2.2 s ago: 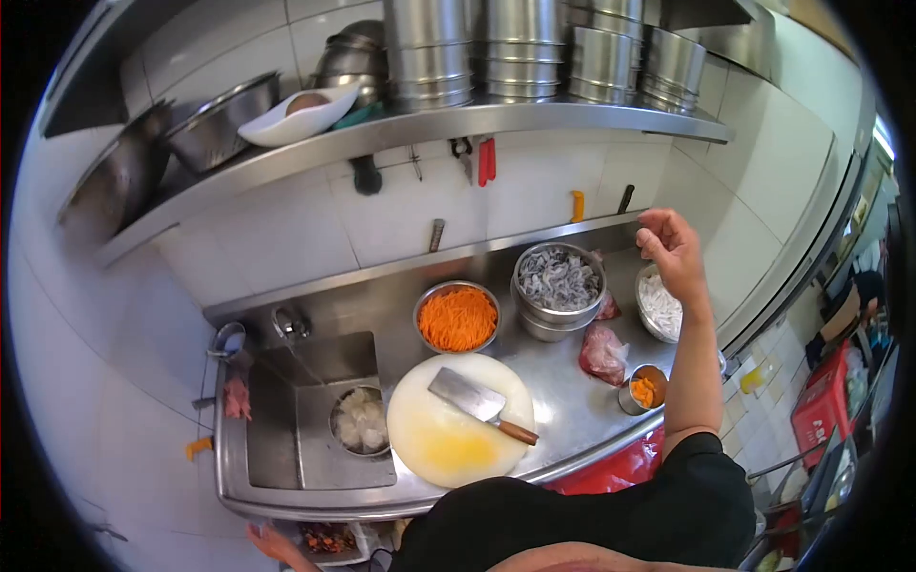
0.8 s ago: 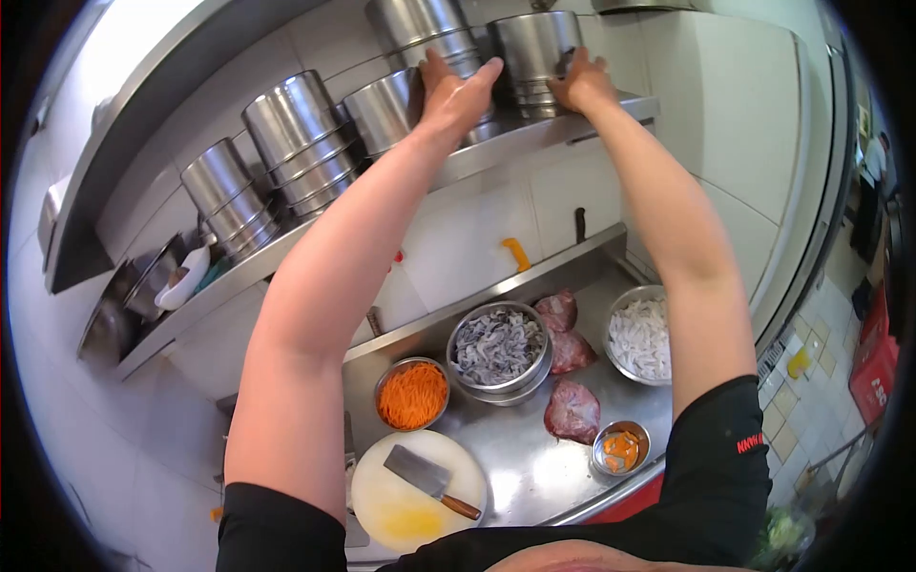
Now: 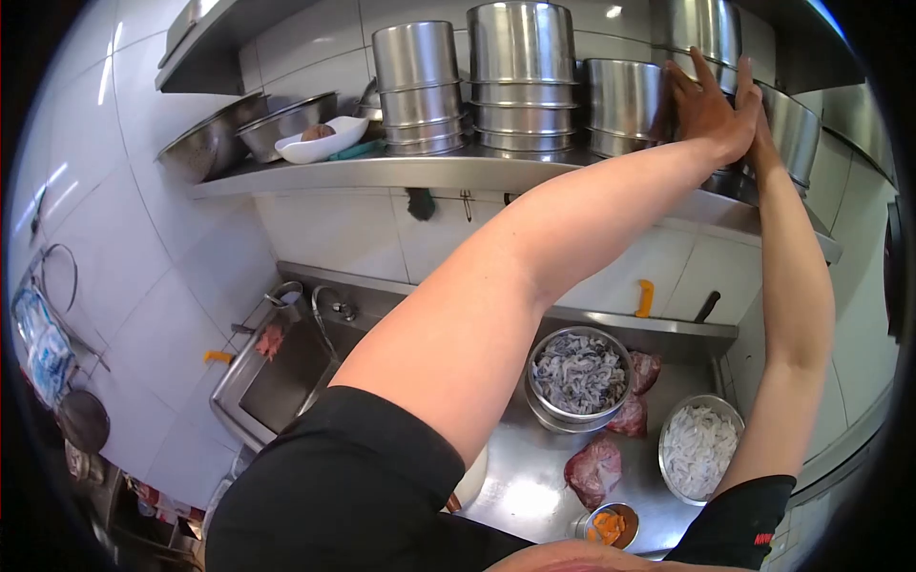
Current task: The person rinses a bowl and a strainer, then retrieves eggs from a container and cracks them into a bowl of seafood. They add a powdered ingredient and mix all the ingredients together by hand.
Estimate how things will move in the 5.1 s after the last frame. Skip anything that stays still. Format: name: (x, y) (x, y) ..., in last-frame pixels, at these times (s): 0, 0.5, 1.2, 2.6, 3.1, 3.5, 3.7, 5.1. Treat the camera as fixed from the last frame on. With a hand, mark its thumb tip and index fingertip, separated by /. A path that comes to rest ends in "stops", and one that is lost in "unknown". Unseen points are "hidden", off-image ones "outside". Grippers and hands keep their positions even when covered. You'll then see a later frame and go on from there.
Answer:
single steel pot: (701, 24) (740, 44) (741, 35) (644, 19) (708, 364) (550, 517) (538, 499) (525, 492)
tall stack of steel pots: (711, 100) (741, 116) (748, 125) (735, 118) hidden hidden hidden (738, 109)
left hand: (755, 86)/(681, 51) (754, 93)/(685, 42) (760, 117)/(703, 37) (706, 92)/(684, 68) (487, 332)/(500, 311) (411, 351)/(420, 343) (423, 376)/(432, 367) (740, 106)/(687, 72)
right hand: (746, 60)/(732, 62) (778, 82)/(772, 98) (785, 79)/(787, 92) outside (775, 341)/(772, 358) (565, 514)/(579, 512) (514, 519)/(522, 511) (761, 101)/(776, 104)

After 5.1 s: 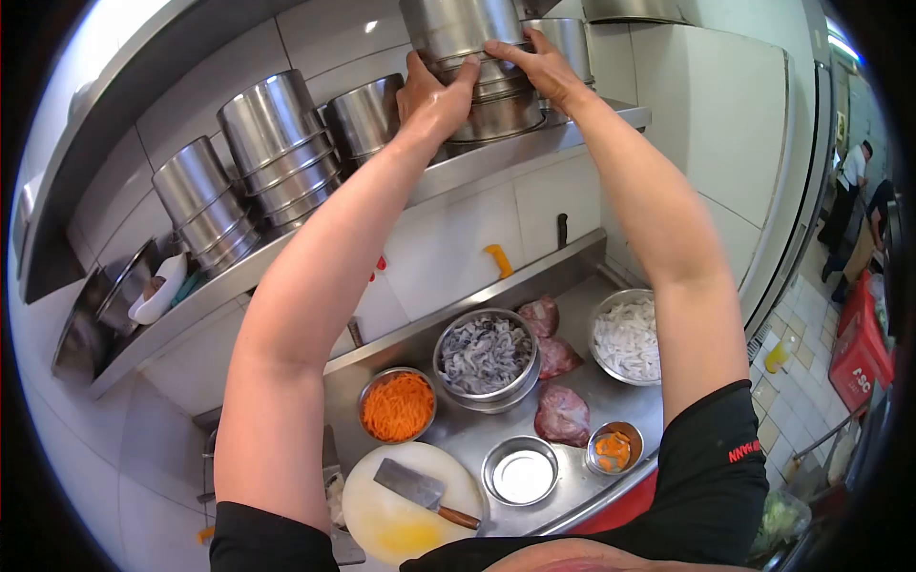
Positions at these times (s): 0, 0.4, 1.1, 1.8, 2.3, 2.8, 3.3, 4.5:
tall stack of steel pots: (475, 60) (484, 63) (535, 60) (570, 144) (510, 334) (392, 446) (360, 452) (472, 89)
left hand: (472, 57)/(419, 57) (477, 60)/(411, 50) (510, 59)/outside (527, 97)/(556, 56) (455, 421)/(394, 299) (384, 519)/(340, 439) (353, 534)/(313, 453) (184, 241)/(156, 201)
right hand: (492, 41)/(519, 33) (490, 36)/(529, 24) outside (683, 154)/(608, 113) (582, 386)/(546, 312) (430, 505)/(425, 406) (394, 526)/(390, 414) (454, 45)/outside

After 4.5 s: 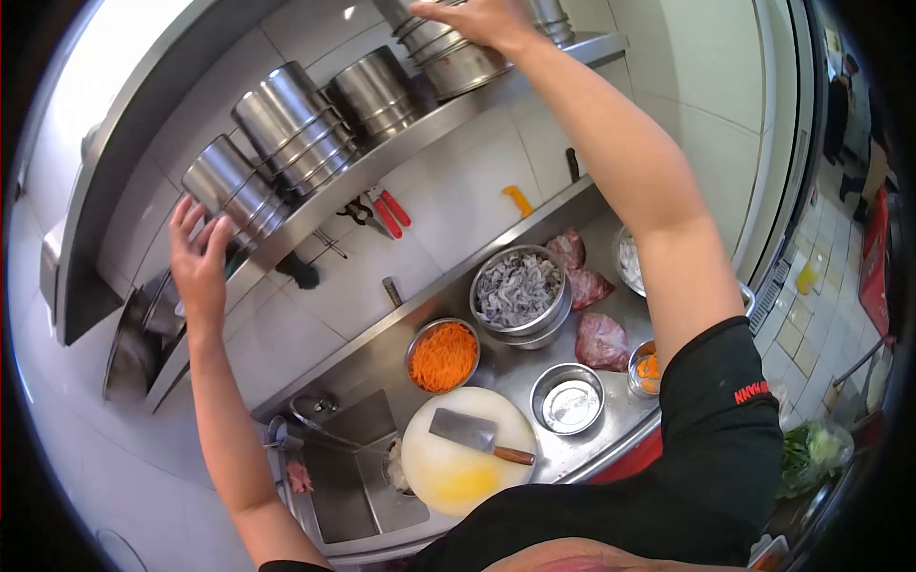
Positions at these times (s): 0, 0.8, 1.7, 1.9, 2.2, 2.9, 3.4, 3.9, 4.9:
tall stack of steel pots: (451, 43) (429, 28) stops
right hand: (424, 10)/outside (261, 110)/(287, 52) unknown

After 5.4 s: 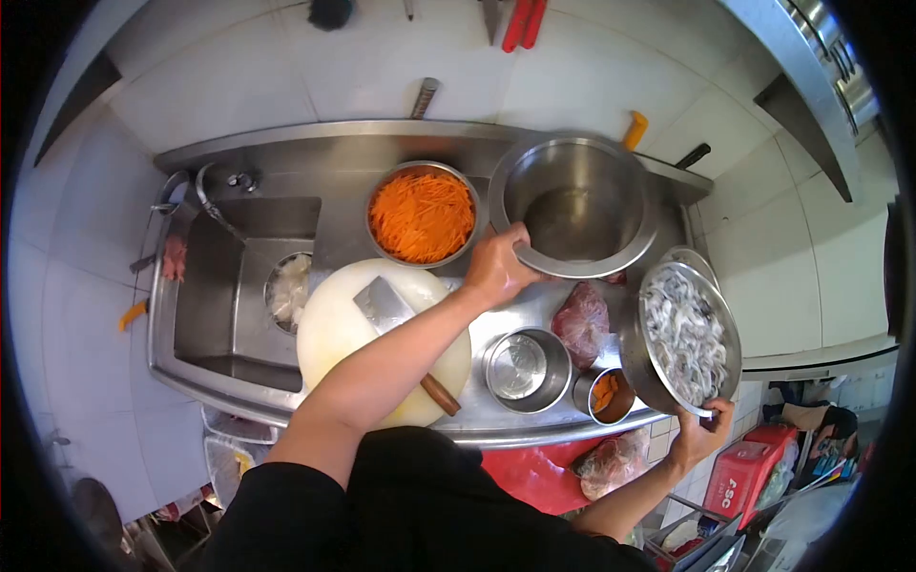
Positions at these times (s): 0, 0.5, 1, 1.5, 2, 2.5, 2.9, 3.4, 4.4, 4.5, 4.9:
perforated steel strainer: (681, 340) (653, 384) (523, 435) (414, 494) (295, 448) (281, 400) (267, 390) (247, 417) (422, 442) (442, 425) (398, 420)
wide-rimmed steel mixing bowl: (574, 204) (249, 266) (186, 303) (285, 361) (331, 366) (340, 374) stops
pile of gray raw seafood: (686, 336) (670, 375) (553, 419) (441, 473) (324, 443) (313, 389) (305, 379) (325, 368) (336, 380) stops
left hand: (549, 277)/(521, 248) (207, 320)/(215, 318) (164, 349)/(210, 336) (240, 409)/(225, 391) (287, 430)/(275, 393) (272, 487)/(265, 413) (281, 428)/(279, 386) (286, 404)/(293, 388) (340, 332)/(349, 318) (332, 354)/(345, 340) (391, 380)/(395, 372)
right hand: (680, 401)/(707, 404) (669, 445)/(694, 447) (556, 521)/(591, 527) outside (316, 527)/(330, 485) (280, 455)/(295, 400) (261, 434)/(275, 377) (234, 465)/(255, 392) (459, 546)/(512, 535) (478, 527)/(524, 520) (480, 516)/(482, 497)

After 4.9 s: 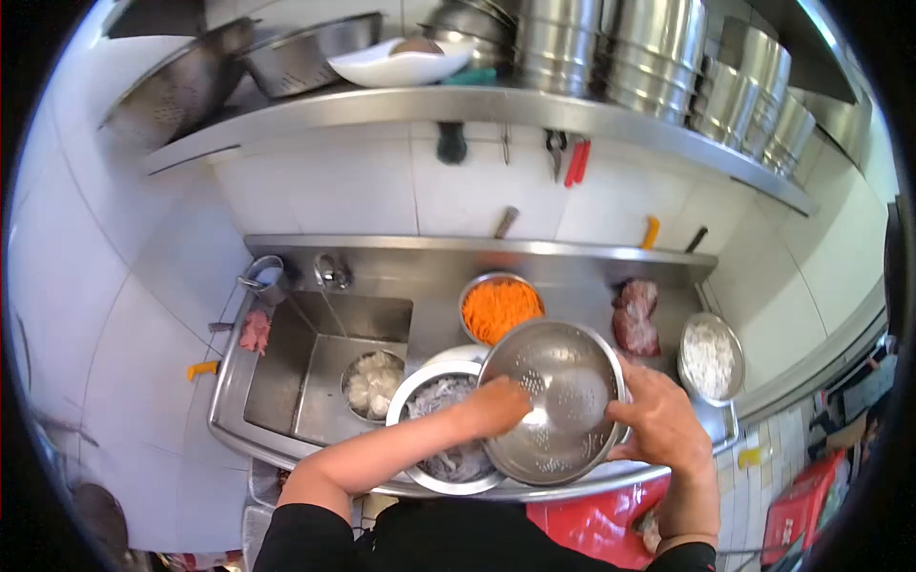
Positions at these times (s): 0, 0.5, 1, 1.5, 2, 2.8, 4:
perforated steel strainer: (551, 402) (520, 367) (319, 315) (332, 325) (325, 333) (307, 360) (325, 355)
left hand: (513, 412)/(516, 406) (437, 439)/(450, 430) (313, 340)/(320, 340) (324, 335)/(329, 334) (322, 305)/(327, 299) (296, 388)/(302, 381) (358, 293)/(360, 293)
right hand: (615, 447)/(620, 414) (578, 430)/(592, 392) (360, 347)/(376, 315) (344, 347)/(349, 326) (352, 355)/(368, 346) (494, 455)/(501, 447) outside

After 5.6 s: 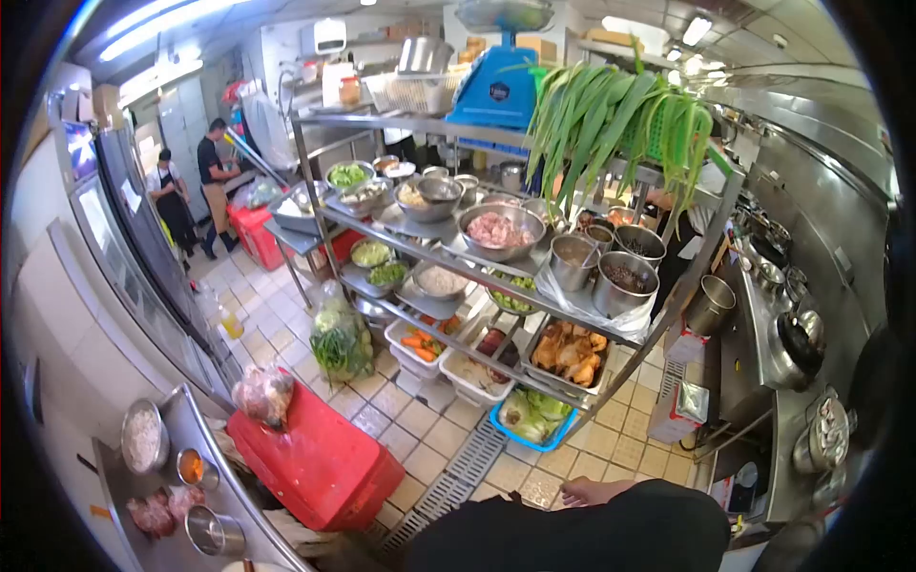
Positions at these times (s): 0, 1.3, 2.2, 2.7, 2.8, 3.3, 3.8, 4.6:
steel canister of beige powder: (572, 260) (543, 244) (389, 406) (307, 527) (282, 562) hidden hidden hidden
small metal spoon: (585, 257) (585, 257) (367, 430) (334, 509) (328, 523) outside outside outside

